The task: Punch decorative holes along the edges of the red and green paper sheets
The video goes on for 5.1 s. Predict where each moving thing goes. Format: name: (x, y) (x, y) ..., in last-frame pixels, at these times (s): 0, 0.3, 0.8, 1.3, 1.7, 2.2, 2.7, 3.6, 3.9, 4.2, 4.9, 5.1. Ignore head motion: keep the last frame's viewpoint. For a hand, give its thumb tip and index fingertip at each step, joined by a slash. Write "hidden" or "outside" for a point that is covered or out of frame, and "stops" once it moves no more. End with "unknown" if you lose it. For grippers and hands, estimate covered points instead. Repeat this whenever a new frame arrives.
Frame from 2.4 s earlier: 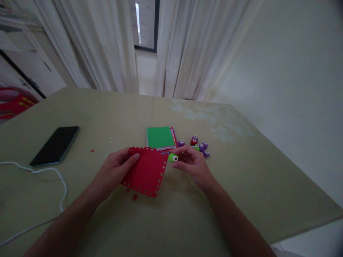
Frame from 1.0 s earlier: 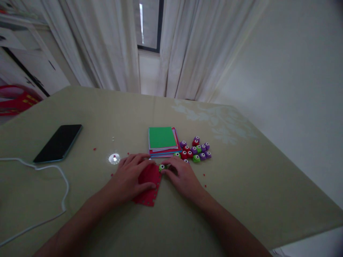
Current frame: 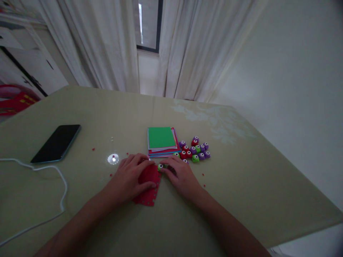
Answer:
right hand: (161, 169)/(158, 164) (161, 169)/(158, 164) (161, 165)/(165, 166) (159, 166)/(165, 167) (160, 166)/(168, 166) (160, 168)/(164, 166) (159, 168)/(162, 167) (160, 169)/(166, 167) (161, 169)/(165, 166) (160, 169)/(167, 166) (162, 167)/(159, 163) (164, 165)/(162, 161)

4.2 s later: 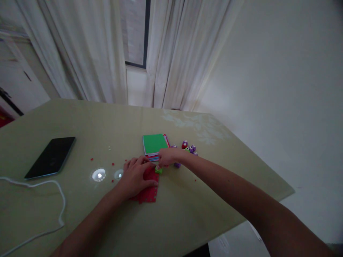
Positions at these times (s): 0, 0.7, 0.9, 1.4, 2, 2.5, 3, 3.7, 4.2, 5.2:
red paper sheet with punched edges: (146, 183) (145, 184) (142, 187) (144, 188) (154, 173) (157, 161) (169, 149) (205, 140) (203, 144) (203, 144)
green craft punch: (159, 170) (160, 169) (163, 167) (165, 163) hidden hidden hidden (83, 181) stops
bunch of colorful craft punches: (185, 149) (185, 149) (185, 149) (185, 149) (185, 149) (185, 149) (185, 149) (185, 149) (185, 149) (187, 157)
left hand: (154, 181)/(156, 168) (152, 181)/(153, 166) (150, 183)/(153, 166) (150, 171)/(152, 165) (149, 158)/(144, 158) (148, 156)/(146, 157) (147, 157)/(144, 162) (143, 163)/(143, 157) (147, 169)/(149, 157) (186, 164)/(183, 145)
right hand: (157, 171)/(163, 168) (159, 168)/(156, 166) (161, 166)/(159, 164) (159, 162)/(157, 161) (165, 155)/(164, 157) (170, 148)/(170, 150) (180, 142)/(180, 145) (211, 144)/(210, 146) (210, 144)/(211, 146) (185, 145)/(183, 146)

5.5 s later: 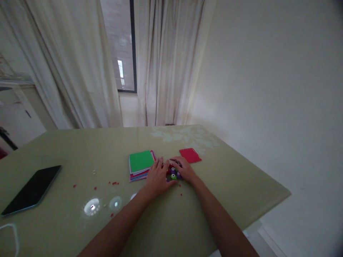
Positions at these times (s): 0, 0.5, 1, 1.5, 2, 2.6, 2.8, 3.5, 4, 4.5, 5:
bunch of colorful craft punches: (173, 172) (171, 175) (174, 178) (142, 201) (87, 190) stops
left hand: (177, 181)/(169, 161) (175, 183)/(170, 167) (177, 184)/(175, 169) (144, 205)/(146, 185) (92, 195)/(91, 180) (120, 197)/(126, 184) (143, 180)/(144, 170) (137, 180)/(142, 172) (136, 178)/(140, 173) (134, 179)/(138, 175) (132, 178)/(138, 176)
right hand: (172, 162)/(170, 161) (171, 167)/(170, 163) (171, 167)/(170, 167) (139, 191)/(141, 187) (85, 180)/(96, 175) (154, 164)/(153, 159) (161, 166)/(159, 160) (156, 169)/(154, 165) (158, 170)/(154, 165) (158, 169)/(154, 165) (157, 166)/(155, 164)

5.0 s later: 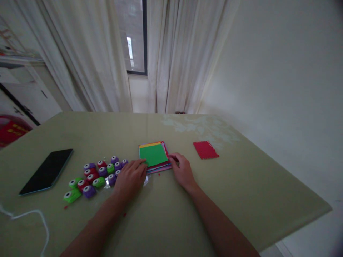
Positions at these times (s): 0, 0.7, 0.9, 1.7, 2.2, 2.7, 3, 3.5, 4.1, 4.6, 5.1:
green paper sheet: (153, 156) (167, 170) (166, 169) (164, 197) (167, 181) (154, 204) (148, 220) (142, 229) (148, 213) (142, 208) (145, 208)
purple craft punch: (119, 173) (119, 173) (119, 173) (119, 173) (123, 174) (135, 175) (141, 178) (156, 187) (161, 170) (161, 168) (160, 171)
left hand: (143, 169)/(148, 167) (153, 171)/(153, 163) (154, 170)/(152, 167) (155, 178)/(157, 182) (124, 173)/(120, 173) (137, 177)/(137, 169) (143, 182)/(146, 173) (148, 194)/(151, 188) (145, 208)/(146, 190) (138, 202)/(143, 185) (147, 192)/(149, 184)
right hand: (170, 159)/(167, 157) (173, 161)/(172, 158) (174, 158)/(175, 165) (166, 183)/(163, 176) (169, 172)/(168, 168) (164, 194)/(165, 188) (159, 196)/(167, 191) (149, 191)/(147, 184) (157, 173)/(157, 167) (161, 172)/(159, 164) (159, 170)/(158, 169)

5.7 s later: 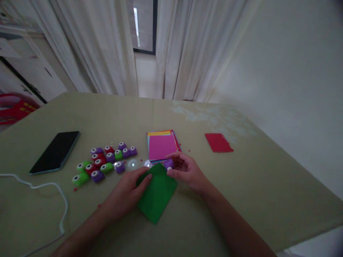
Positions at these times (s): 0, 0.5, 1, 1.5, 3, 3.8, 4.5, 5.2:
green paper sheet: (155, 191) (157, 194) (156, 198) (155, 203) (152, 211) (149, 209) (148, 207) (151, 186)
purple craft punch: (169, 165) (170, 165) (167, 168) (166, 173) (162, 179) (164, 177) (164, 178) (167, 183)
left hand: (154, 175)/(156, 177) (154, 176)/(159, 176) (157, 178)/(159, 186) (156, 179)/(159, 185) (156, 184)/(157, 186) (158, 197)/(158, 178) (156, 198)/(158, 178) (155, 183)/(159, 173)
right hand: (167, 173)/(167, 159) (168, 174)/(167, 159) (165, 179)/(163, 163) (163, 183)/(166, 168) (160, 189)/(161, 176) (163, 185)/(163, 176) (163, 183)/(163, 177) (166, 188)/(166, 183)

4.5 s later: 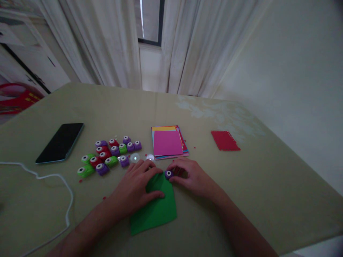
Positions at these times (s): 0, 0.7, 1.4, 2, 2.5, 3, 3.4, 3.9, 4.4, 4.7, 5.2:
green paper sheet: (152, 202) (155, 181) (158, 179) (160, 177) stops
purple craft punch: (169, 174) (173, 179) (175, 186) (178, 190) (177, 194) stops
left hand: (161, 193)/(163, 173) (160, 178)/(164, 169) (169, 192)/(169, 169) (164, 186)/(173, 171) stops
right hand: (169, 179)/(168, 173) (172, 185)/(171, 180) (174, 191)/(174, 186) (176, 197)/(176, 188) (177, 201)/(176, 191) (178, 201)/(176, 190) (177, 201)/(176, 190) (178, 199)/(177, 189) (175, 194)/(181, 187) (172, 199)/(182, 189) (172, 199)/(183, 190)

